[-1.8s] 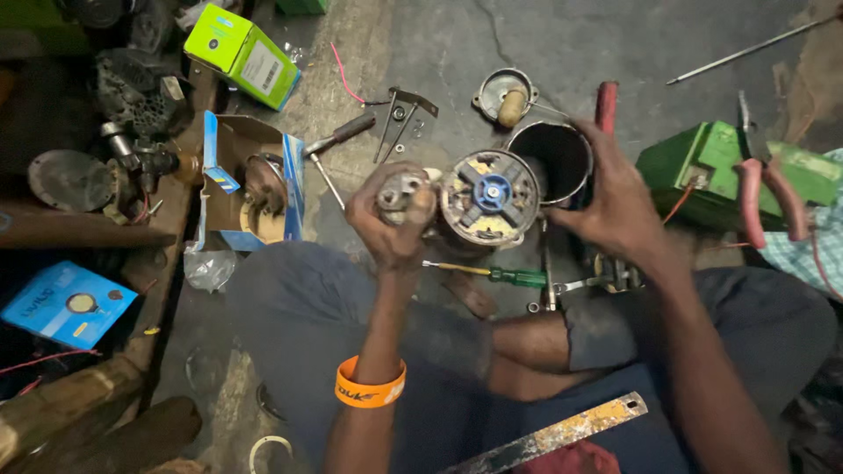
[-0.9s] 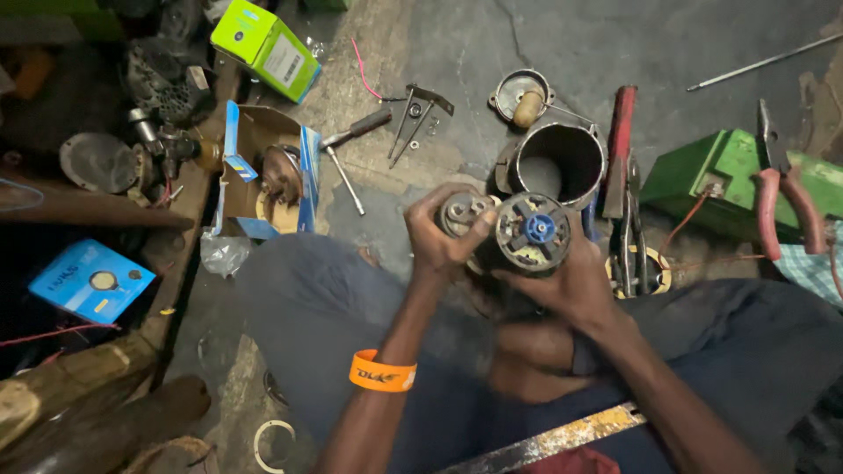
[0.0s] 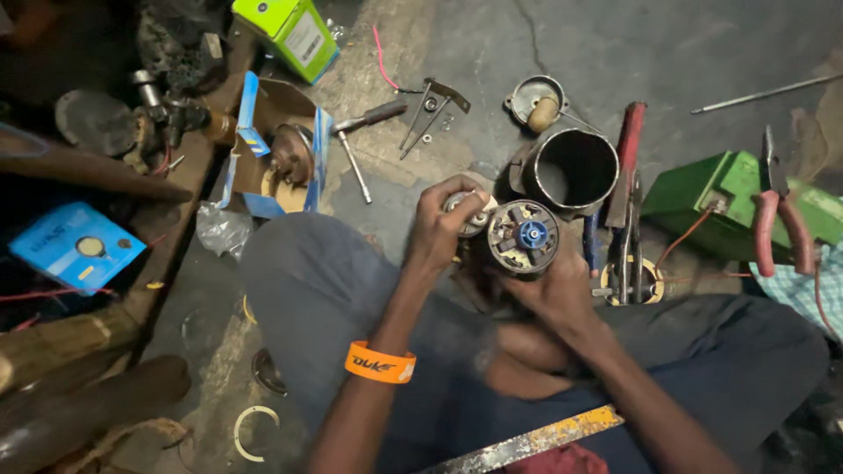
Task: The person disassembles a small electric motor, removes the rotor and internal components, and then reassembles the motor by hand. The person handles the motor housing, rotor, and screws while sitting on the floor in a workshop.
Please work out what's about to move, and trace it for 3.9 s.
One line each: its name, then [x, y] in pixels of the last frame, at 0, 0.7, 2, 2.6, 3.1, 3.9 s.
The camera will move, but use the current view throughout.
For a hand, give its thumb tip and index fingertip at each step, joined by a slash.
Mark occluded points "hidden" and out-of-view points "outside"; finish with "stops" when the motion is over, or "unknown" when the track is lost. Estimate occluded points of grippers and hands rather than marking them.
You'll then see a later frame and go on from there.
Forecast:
starter motor with solenoid: [504, 234] [504, 234] [520, 233] [516, 236] [519, 234] [532, 251]
blue plastic cap: [532, 234] [534, 230] [557, 234] [551, 235] [552, 234] [572, 252]
left hand: [481, 196]/[481, 204] [488, 211]/[487, 191] [481, 251]/[471, 198] [482, 249]/[479, 207] [480, 251]/[479, 209] [484, 272]/[487, 221]
right hand: [499, 269]/[539, 220] [504, 273]/[524, 217] [501, 273]/[517, 218] [501, 275]/[519, 224] [494, 272]/[510, 227] [522, 295]/[541, 243]

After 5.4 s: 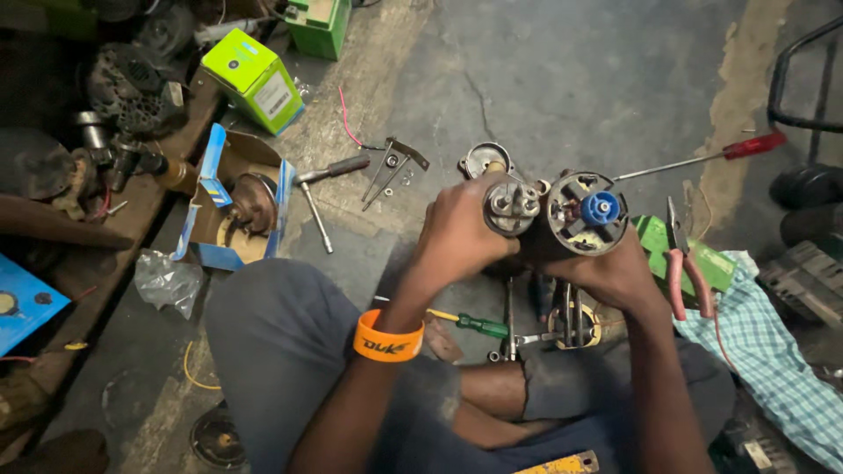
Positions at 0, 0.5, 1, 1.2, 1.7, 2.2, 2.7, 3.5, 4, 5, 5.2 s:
starter motor with solenoid: [558, 215] [558, 219] [580, 230] [573, 236] [576, 227] [570, 227] [570, 231] [559, 218] [569, 222] [589, 222] [586, 224]
blue plastic cap: [601, 208] [602, 214] [600, 225] [600, 233] [627, 223] [619, 221] [607, 229] [589, 210] [601, 218] [698, 220] [652, 233]
left hand: [516, 243]/[512, 184] [515, 245]/[510, 184] [576, 268]/[607, 186] [559, 273]/[590, 189] [508, 265]/[532, 198] [527, 274]/[553, 183] [541, 282]/[575, 182] [551, 256]/[573, 170] [558, 268]/[586, 177] [587, 253]/[600, 177] [589, 255]/[596, 175]
right hand: [539, 268]/[551, 215] [545, 270]/[565, 193] [548, 268]/[596, 184] [546, 278]/[594, 195] [545, 282]/[563, 201] [545, 281]/[558, 213] [541, 281]/[583, 180] [545, 281]/[564, 191] [598, 244]/[623, 186] [718, 219]/[684, 209] [676, 221]/[636, 228]

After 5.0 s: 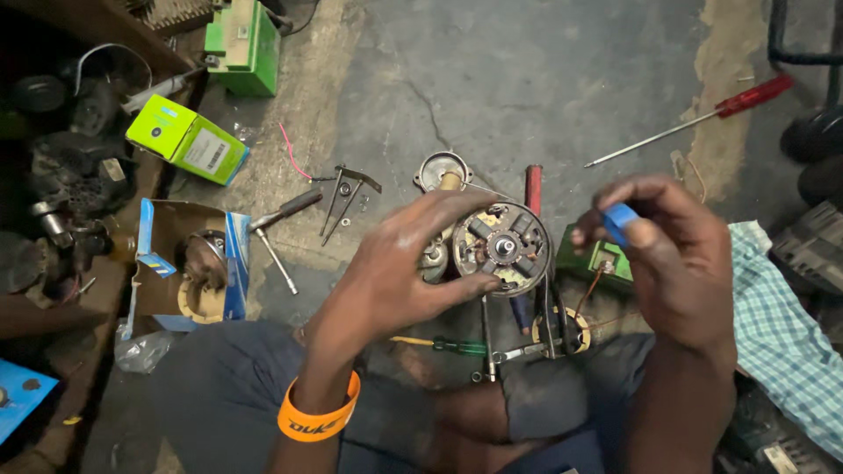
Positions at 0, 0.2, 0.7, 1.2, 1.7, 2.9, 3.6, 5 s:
starter motor with solenoid: [486, 250] [483, 253] [487, 247] [492, 247] [490, 246] [479, 224] [489, 226] [485, 243]
blue plastic cap: [620, 224] [584, 238] [561, 222] [547, 225] [552, 222] hidden hidden hidden
left hand: [491, 285]/[490, 196] [495, 286]/[490, 192] [461, 297]/[470, 195] [455, 292]/[471, 199] [460, 294]/[473, 200] [469, 281]/[451, 196] [468, 294]/[458, 202] [425, 263]/[420, 237]
right hand: [636, 224]/[610, 209] [604, 223]/[568, 232] [511, 313]/[513, 192] [494, 308]/[501, 196] [498, 303]/[507, 197] [445, 331]/[430, 312] [439, 333]/[428, 314] [436, 330]/[426, 305]

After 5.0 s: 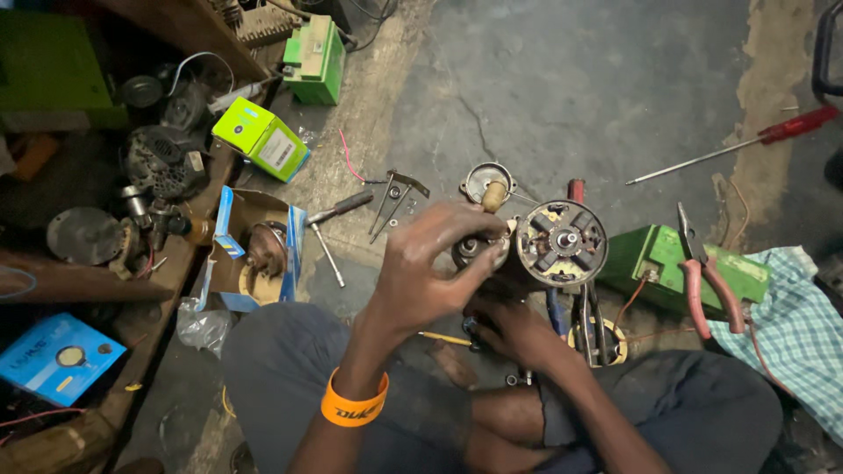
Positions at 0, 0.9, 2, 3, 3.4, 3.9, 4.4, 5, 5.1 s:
starter motor with solenoid: [535, 249] [532, 251] [537, 230] [532, 226] [547, 234] [525, 231] [534, 226] [467, 209] [470, 207]
left hand: [497, 249]/[497, 223] [512, 242]/[501, 217] [490, 232]/[496, 198] [481, 235]/[475, 209] [355, 166]/[344, 136] [480, 269]/[477, 201] [479, 258]/[473, 184] [443, 242]/[436, 180] [444, 242]/[438, 178]
right hand: [478, 331]/[470, 306] [479, 332]/[474, 309] [480, 327]/[476, 309] [583, 285]/[575, 283] [632, 248]/[613, 241] [516, 293]/[522, 252] [496, 300]/[522, 252] [567, 235]/[560, 208] [553, 222]/[556, 193]

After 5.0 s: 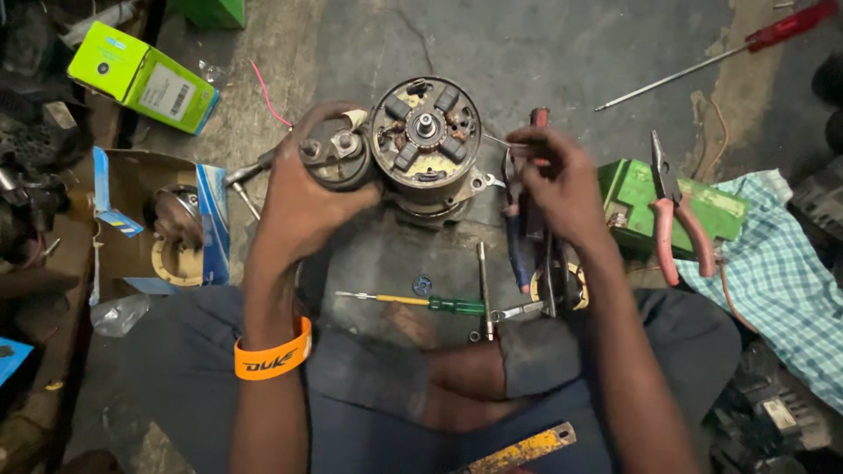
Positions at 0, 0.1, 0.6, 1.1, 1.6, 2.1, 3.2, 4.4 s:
starter motor with solenoid: [406, 147] [408, 145] [411, 152] [400, 146] [425, 147] [414, 143] [421, 137] [429, 145]
silver motor end cover: hidden hidden hidden [468, 96] [487, 123] [507, 152] [465, 127] [415, 126]
left hand: [376, 191]/[358, 114] [378, 191]/[361, 112] [378, 194]/[368, 121] [382, 190]/[361, 114] [381, 190]/[361, 118] [382, 193]/[360, 116] [390, 178]/[379, 120] [347, 127]/[391, 113]
right hand: [523, 167]/[514, 137] [508, 154]/[510, 120] [451, 142]/[454, 86] [442, 144]/[453, 83] [481, 157]/[470, 116] [508, 166]/[519, 146] [496, 178]/[541, 45] [441, 182]/[490, 78]

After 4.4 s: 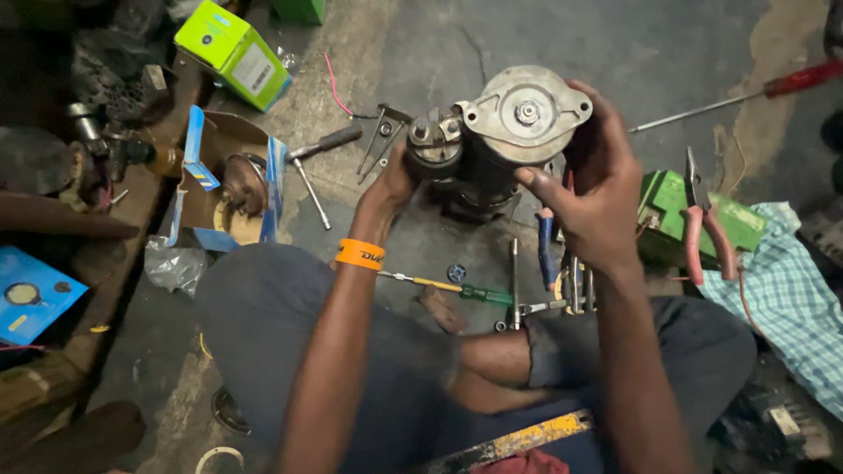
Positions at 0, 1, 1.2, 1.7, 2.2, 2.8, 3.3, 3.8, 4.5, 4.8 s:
starter motor with solenoid: [481, 155] [476, 152] [477, 156] [496, 179] [517, 158] [517, 167] [512, 158] [518, 152] [519, 136] [527, 127]
silver motor end cover: [527, 115] [511, 107] [510, 109] [536, 138] [556, 108] [550, 118] [545, 126] [553, 119] [645, 110] [610, 112]
left hand: [408, 131]/[448, 124] [409, 132]/[446, 130] [402, 132]/[451, 128] [417, 150]/[460, 148] [419, 96]/[471, 95] [500, 129]/[502, 63] [527, 189]/[524, 63] [507, 153]/[513, 65] [530, 170]/[526, 72] [564, 170]/[517, 57]
right hand: [520, 174]/[573, 92] [481, 223]/[523, 141] [466, 222]/[503, 150] [494, 240]/[494, 193] [576, 225]/[645, 148] [568, 198]/[630, 126] [580, 170]/[652, 85] [515, 178]/[589, 95] [624, 115]/[660, 92] [591, 121]/[622, 111]

